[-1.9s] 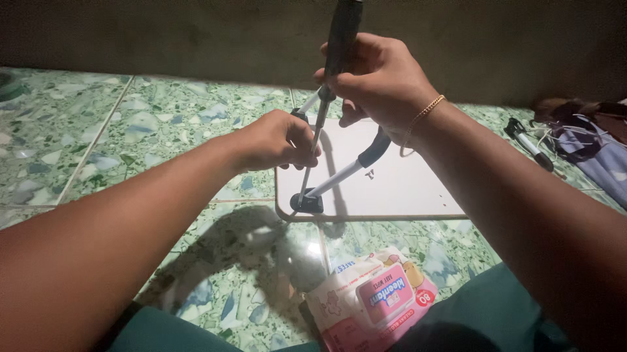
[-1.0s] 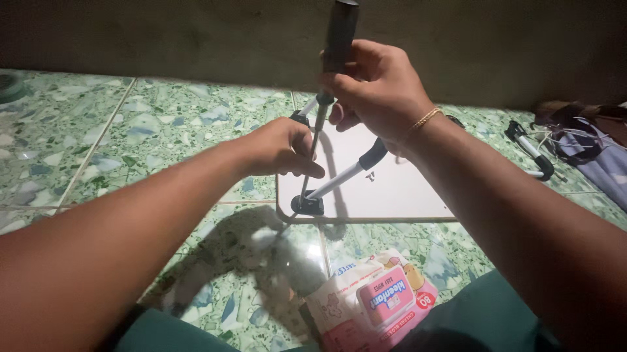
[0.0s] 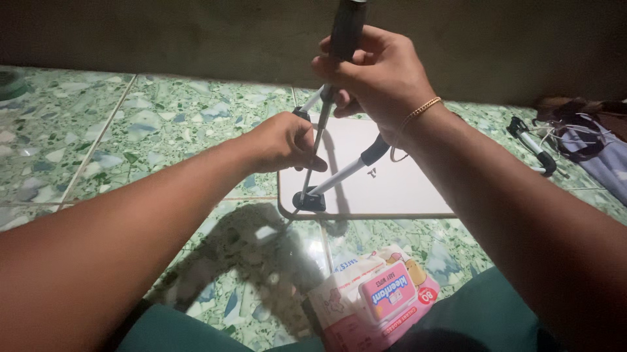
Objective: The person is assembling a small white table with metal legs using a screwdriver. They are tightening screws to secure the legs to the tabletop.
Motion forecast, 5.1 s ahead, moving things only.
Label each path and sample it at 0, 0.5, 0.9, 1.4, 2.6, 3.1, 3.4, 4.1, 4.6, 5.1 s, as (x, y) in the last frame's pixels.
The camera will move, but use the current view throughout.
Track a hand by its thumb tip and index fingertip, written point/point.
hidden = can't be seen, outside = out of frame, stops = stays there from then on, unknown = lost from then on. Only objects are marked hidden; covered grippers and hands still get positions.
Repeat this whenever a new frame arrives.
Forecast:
long black-handled screwdriver: (327, 100) (323, 102) (332, 98) (328, 97) (334, 100) (364, 96) (394, 86) (414, 113) (403, 117) (364, 138)
left hand: (320, 166)/(306, 159) (323, 170)/(299, 161) (313, 171)/(307, 167) (320, 162)/(316, 160) (320, 170)/(307, 165) (283, 181)/(288, 176) (287, 181)/(294, 172) (302, 137)/(301, 143) (291, 114)/(291, 121) (260, 65)/(262, 77)
right hand: (317, 66)/(323, 50) (310, 76)/(319, 58) (334, 68)/(339, 45) (323, 65)/(335, 50) (328, 64)/(333, 62) (379, 53)/(389, 40) (427, 34)/(434, 34) (467, 94)/(464, 99) (456, 97)/(461, 102) (394, 165)/(385, 161)

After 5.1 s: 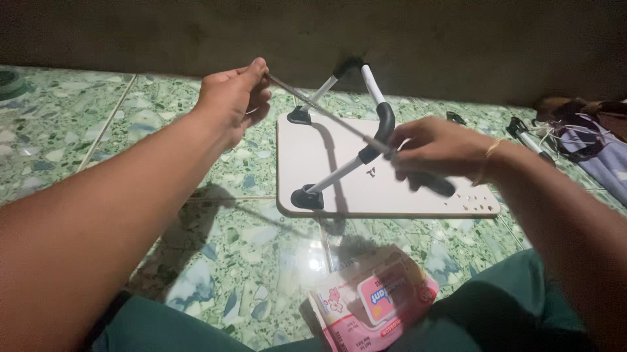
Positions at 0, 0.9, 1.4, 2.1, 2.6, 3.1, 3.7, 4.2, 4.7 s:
long black-handled screwdriver: (364, 138) hidden hidden hidden (408, 133) (404, 135) (407, 134) (415, 170) (402, 171)
small dark screw: hidden hidden (324, 116) hidden hidden hidden hidden hidden (377, 169)
left hand: (260, 65)/(263, 77) (275, 69)/(271, 80) (325, 115)/(324, 108) (324, 126)/(324, 119) (295, 203)/(299, 182) (289, 206)/(301, 190) stops
right hand: (394, 165)/(385, 160) (353, 133)/(343, 146) (331, 104)/(331, 119) (361, 109)/(360, 116) (388, 104)/(382, 120) (384, 105)/(381, 115) (391, 106)/(383, 118) (394, 154)/(394, 159) (385, 162)/(384, 165)

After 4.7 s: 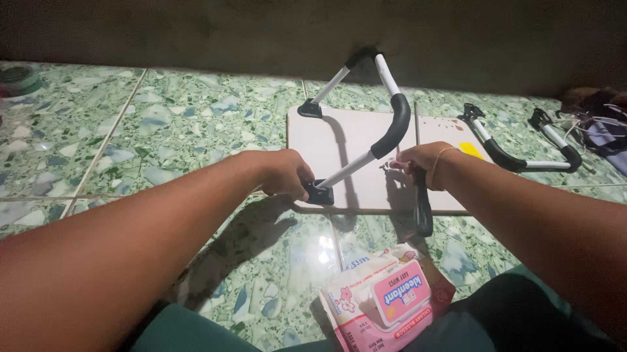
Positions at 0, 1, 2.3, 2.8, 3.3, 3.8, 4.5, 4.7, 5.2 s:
long black-handled screwdriver: (419, 168) (416, 157) (345, 143) stops
small white table with metal leg: (389, 160) (385, 161) (393, 155) (393, 155) (393, 155) (389, 159) (375, 160) (362, 160) (343, 157)
small dark screw: (390, 164) (349, 132) hidden hidden (390, 153) (342, 160) stops
left hand: (302, 200)/(312, 185) (306, 196)/(317, 184) (316, 164)/(323, 152) (309, 164)/(316, 155) (307, 170)/(313, 160) (317, 180)/(332, 175) (328, 194)/(331, 190) (328, 202)/(330, 198) (273, 161)/(265, 155)
right hand: (399, 156)/(398, 159) (406, 149)/(401, 147) (384, 132)/(381, 128) (397, 164)/(391, 154) (398, 166)/(399, 158) (445, 187)/(442, 189) (409, 209)/(425, 179) (408, 202)/(415, 171) (399, 185)/(394, 153)

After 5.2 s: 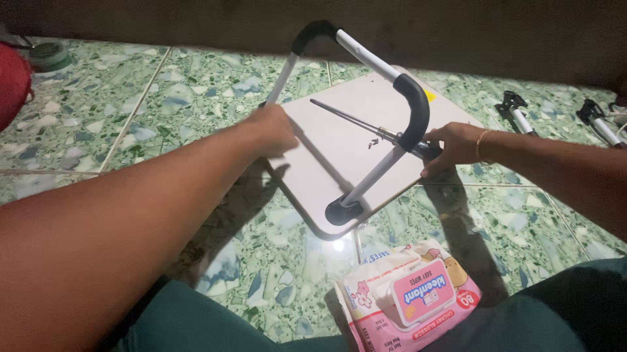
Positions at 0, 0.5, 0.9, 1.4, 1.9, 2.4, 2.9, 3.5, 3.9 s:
small white table with metal leg: (368, 144) (363, 143) (366, 141) (363, 144) (361, 148) (359, 148) (357, 137) (357, 132) (360, 133)
left hand: (292, 145)/(285, 139) (272, 134)/(260, 106) (270, 138)/(262, 111) (273, 137)/(258, 105) (279, 124)/(267, 112) (288, 143)/(277, 140) (301, 158)/(293, 166) (307, 166)/(303, 165) (291, 160)/(295, 154)
right hand: (425, 177)/(422, 142) (441, 148)/(438, 130) (397, 131)/(403, 117) (409, 137)/(412, 118) (440, 135)/(437, 119) (445, 128)/(437, 114) (442, 109)/(437, 97) (444, 110)/(437, 95) (451, 104)/(448, 86)

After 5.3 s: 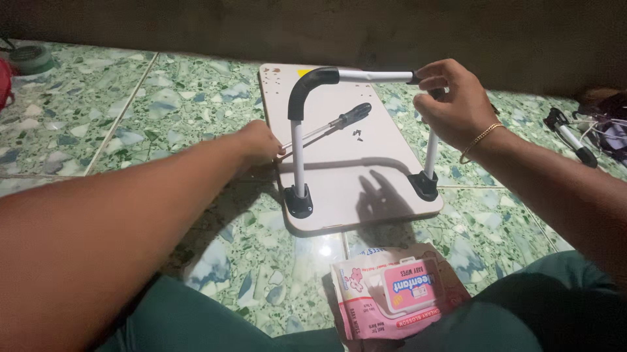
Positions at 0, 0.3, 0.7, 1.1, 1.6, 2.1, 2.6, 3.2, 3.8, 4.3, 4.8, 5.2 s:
long black-handled screwdriver: (328, 127) (309, 99) outside (393, 68) (390, 107) (401, 92) (403, 90) (393, 111) (376, 119) (365, 122) (361, 120) (362, 111)
left hand: (283, 150)/(281, 153) (263, 107)/(270, 118) (280, 45)/(292, 54) (312, 157)/(313, 165) (285, 142)/(276, 143) (292, 132)/(282, 136) (306, 138)/(293, 144) (301, 131)/(292, 136) (301, 155)/(293, 162) (301, 156)/(294, 159) (305, 152)/(295, 153) (303, 151)/(298, 160)
right hand: (421, 99)/(425, 76) (409, 86)/(407, 79) (383, 8)/(377, 12) (404, 24)/(397, 41) (383, 77)/(386, 84) (383, 73)/(384, 82) (383, 71)/(383, 82) (379, 88)/(378, 100) (366, 93)/(371, 94) (351, 104)/(358, 97) (347, 102)/(346, 74) (365, 12)/(378, 36)

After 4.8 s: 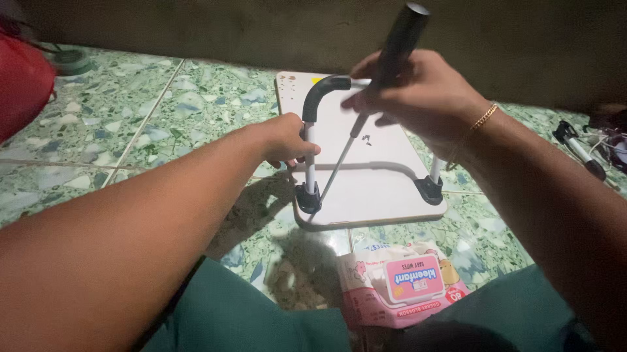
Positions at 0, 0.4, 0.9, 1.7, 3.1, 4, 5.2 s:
long black-handled screwdriver: (366, 110) (368, 107) (365, 105) (366, 103) (364, 95) stops
left hand: (317, 151)/(307, 152) (315, 150)/(310, 159) (317, 149)/(312, 155) (313, 150)/(294, 143) (315, 146)/(304, 142) stops
right hand: (357, 102)/(357, 78) (375, 24)/(385, 44) outside/(372, 44) (374, 1)/(384, 39) outside/(376, 18) outside/(384, 14) outside/(383, 21)

